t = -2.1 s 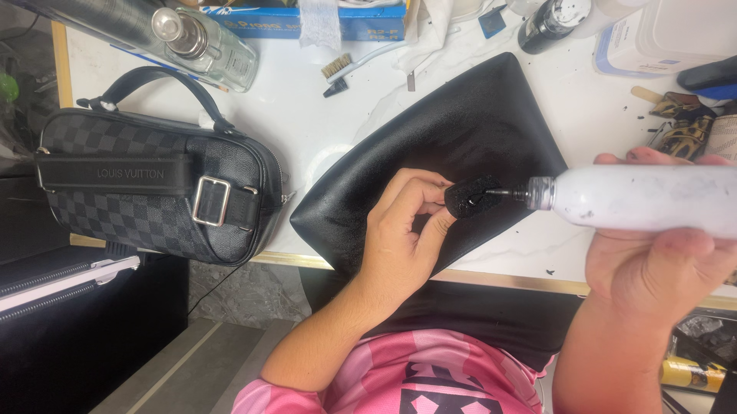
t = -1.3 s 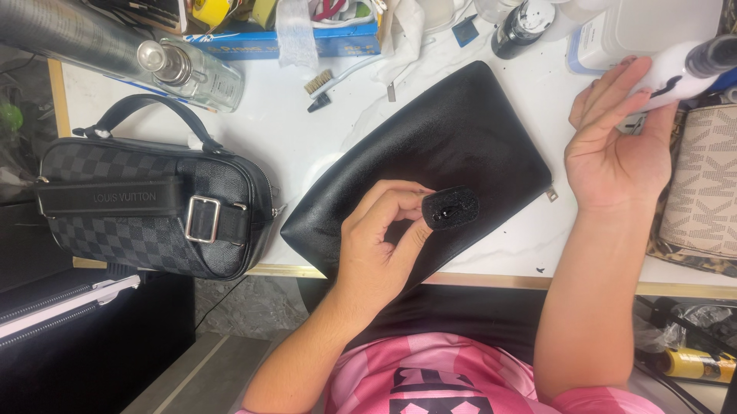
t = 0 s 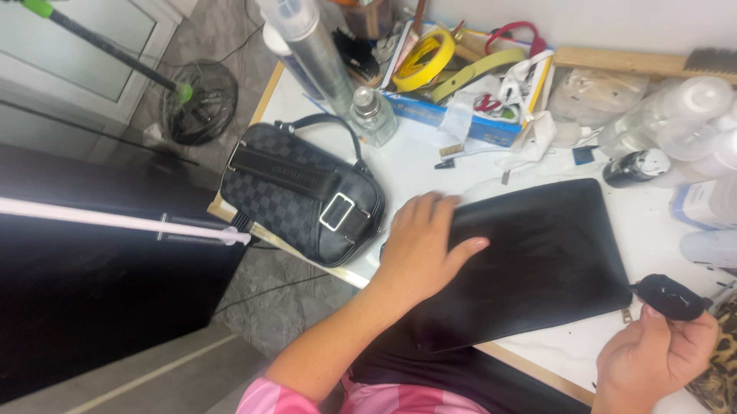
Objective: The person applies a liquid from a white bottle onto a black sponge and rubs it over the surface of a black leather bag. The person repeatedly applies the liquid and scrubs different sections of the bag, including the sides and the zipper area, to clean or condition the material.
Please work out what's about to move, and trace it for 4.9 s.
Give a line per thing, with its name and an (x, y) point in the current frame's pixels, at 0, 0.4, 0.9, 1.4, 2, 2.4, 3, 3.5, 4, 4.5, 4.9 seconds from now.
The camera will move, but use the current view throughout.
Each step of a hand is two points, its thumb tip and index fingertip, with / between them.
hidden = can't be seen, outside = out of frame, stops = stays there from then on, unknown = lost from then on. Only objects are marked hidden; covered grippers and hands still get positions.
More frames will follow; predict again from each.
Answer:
black sponge applicator: (669, 297) (708, 289) (691, 262) (641, 245) (601, 220) (595, 218) (608, 219) (654, 249) (605, 219) (589, 202) (542, 191)
plain black leather pouch: (518, 265) (535, 291) (518, 288) (516, 276) (510, 275) (506, 274) (506, 270) (508, 272) (508, 269) (508, 269) (502, 273)
left hand: (484, 244)/(456, 199) (486, 265)/(459, 227) (521, 184)/(520, 205) (545, 172)/(566, 170) (543, 173)/(563, 166) (531, 175)/(547, 177) (527, 171)/(543, 171) (528, 171)/(545, 172) (534, 170)/(552, 171) (535, 177)/(562, 169) (535, 181)/(558, 168)
right hand: (649, 306)/(662, 300) (681, 299)/(699, 290) (673, 277)/(690, 267) (644, 257)/(657, 255) (605, 226)/(615, 213) (604, 230)/(616, 212) (620, 239)/(627, 220) (657, 260)/(666, 249) (609, 224)/(620, 219) (592, 212)/(607, 195) (540, 208)/(552, 184)

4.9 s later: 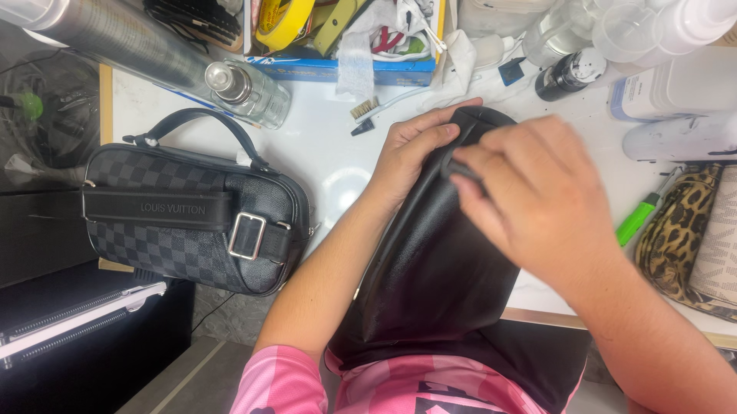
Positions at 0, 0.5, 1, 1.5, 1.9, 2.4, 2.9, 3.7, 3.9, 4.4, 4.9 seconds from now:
black sponge applicator: (461, 168) (476, 137) (488, 207) (526, 126) (520, 144) (449, 192) (427, 205) (532, 168) (566, 173) (494, 203) (444, 272)
plain black leather pouch: (447, 236) (442, 233) (442, 232) (451, 232) (449, 226) (447, 227) (443, 226) (448, 226) (452, 223) (455, 222) (459, 222)
left hand: (454, 132)/(475, 107) (455, 131)/(475, 106) (451, 133)/(473, 107) (453, 132)/(475, 106) (447, 131)/(471, 105) (440, 128)/(464, 103) stops
right hand: (464, 187)/(470, 159) (482, 152)/(489, 129) (488, 223)/(493, 201) (534, 132)/(540, 112) (521, 144)/(531, 135) (458, 212)/(455, 186) (435, 222)/(436, 199) (539, 179)/(546, 171) (570, 176)/(579, 172) (502, 214)/(507, 202) (457, 280)/(452, 265)

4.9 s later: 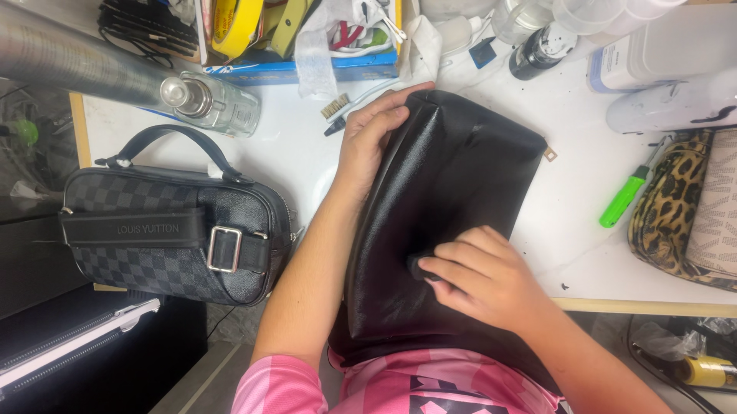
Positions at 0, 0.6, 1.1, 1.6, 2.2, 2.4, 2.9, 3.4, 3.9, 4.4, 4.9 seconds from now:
black sponge applicator: (421, 267) (510, 198) (557, 168) (461, 135) (579, 152) (567, 140) (507, 113) (564, 138) (493, 101) (471, 151) (431, 270)
plain black leather pouch: (435, 214) (440, 213) (438, 216) (427, 218) (442, 221) (443, 225) (446, 228) (443, 222) (439, 218) (429, 212) (434, 209)
left hand: (404, 115)/(427, 90) (405, 111)/(431, 86) (405, 109)/(424, 94) (402, 105)/(421, 106) (420, 128)/(436, 108) (426, 139)/(438, 108) (433, 145)/(448, 110) (417, 128)/(432, 102) (421, 119)/(432, 98) (408, 109)/(417, 92) (406, 107)/(417, 91)
right hand: (436, 274)/(428, 259) (515, 211)/(523, 196) (566, 165)/(573, 170) (462, 139)/(476, 125) (592, 140)/(601, 149) (575, 122)/(587, 129) (506, 94)/(508, 101) (568, 124)/(586, 131) (495, 83)/(500, 88) (469, 169)/(477, 149) (440, 271)/(440, 257)

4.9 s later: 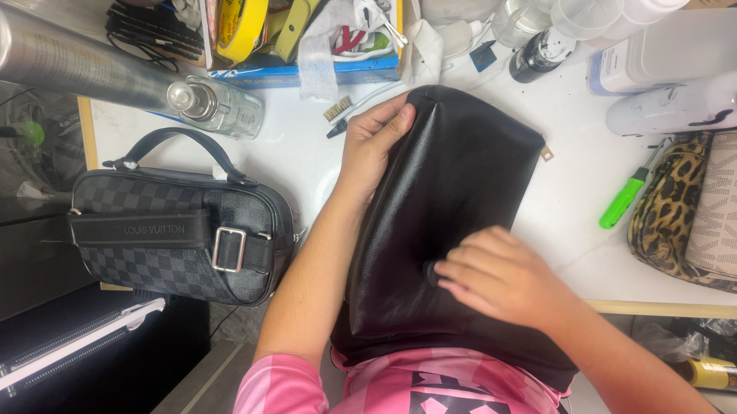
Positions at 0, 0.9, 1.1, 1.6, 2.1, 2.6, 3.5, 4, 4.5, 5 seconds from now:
black sponge applicator: (434, 273) (481, 218) (509, 146) (483, 284) (462, 283) (425, 222) (347, 336) (350, 325) (354, 315) (385, 340)
plain black leather pouch: (438, 212) (437, 204) (438, 204) (449, 201) (453, 190) (447, 195) (449, 182) (459, 182) (453, 183) (456, 189)
left hand: (410, 110)/(421, 94) (398, 101)/(410, 84) (402, 101)/(415, 85) (407, 99)/(418, 82) (409, 94)/(420, 78) (407, 97)/(421, 75) (414, 91)/(429, 74) (423, 89)/(430, 68) (420, 94)/(433, 80) (418, 95)/(430, 86)
right hand: (443, 273)/(444, 259) (488, 228)/(493, 214) (504, 164)/(517, 152) (485, 293)/(488, 281) (471, 292)/(473, 281) (427, 229)/(433, 215) (355, 334)/(354, 323) (348, 369)/(349, 355) (362, 325)/(355, 311) (396, 351)/(385, 346)

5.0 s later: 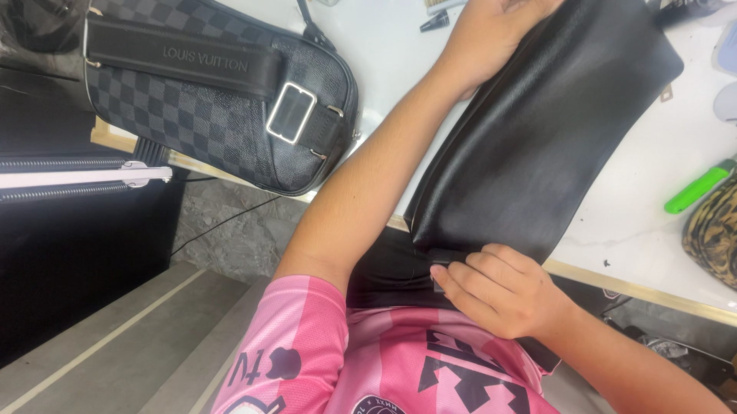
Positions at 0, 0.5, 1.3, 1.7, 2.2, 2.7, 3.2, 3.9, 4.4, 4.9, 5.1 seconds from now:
black sponge applicator: (443, 262) (466, 274) (527, 264) (545, 184) (656, 87) (499, 247) (724, 52) (546, 279) (712, 70) (505, 255) (537, 248)
left hand: outside/(556, 2) outside/(549, 9) outside outside outside outside outside stops
right hand: (452, 277)/(445, 268) (467, 283)/(461, 279) (532, 273)/(543, 262) (531, 198)/(555, 185) (637, 92)/(664, 88) (508, 259)/(509, 239) (722, 81)/outside (548, 285)/(550, 269) (699, 83)/(715, 69) (512, 272)/(511, 250) (548, 255)/(551, 238)

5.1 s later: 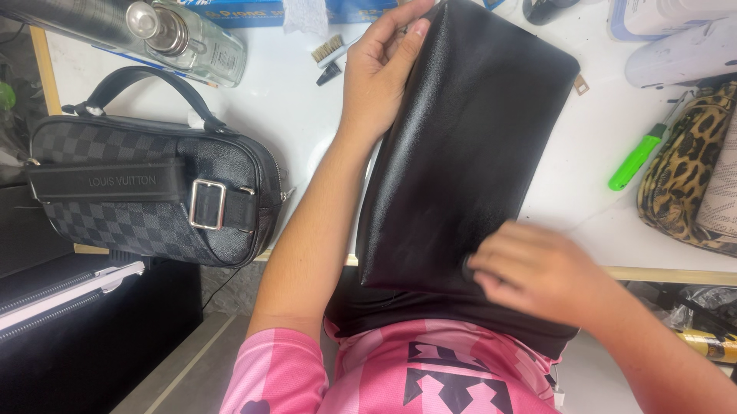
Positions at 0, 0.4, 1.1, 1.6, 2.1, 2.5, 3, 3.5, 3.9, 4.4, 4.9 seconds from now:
black sponge applicator: (471, 268) (466, 210) (516, 42) (421, 293) (466, 149) (434, 149) (387, 149) (434, 235) (462, 287) (578, 89) (522, 12)
plain black leather pouch: (463, 149) (464, 149) (452, 151) (463, 147) (456, 149) (463, 139) (456, 159) (462, 146) (466, 145) (466, 154) (448, 154)
left hand: (423, 28)/(433, 3) (423, 28)/(433, 4) (427, 28)/(435, 1) (428, 26)/outside (426, 23)/outside (430, 27)/(438, 2) (444, 30)/(447, 5) (438, 29)/(446, 2) (434, 24)/outside stops
right hand: (483, 271)/(481, 257) (473, 227)/(475, 211) (505, 60)/(516, 38) (432, 295)/(422, 283) (467, 147)/(475, 133) (367, 242)/(363, 223) (387, 158)/(389, 137) (374, 315)/(361, 297) (468, 294)/(469, 287) (583, 88)/(590, 86) (512, 2)/outside

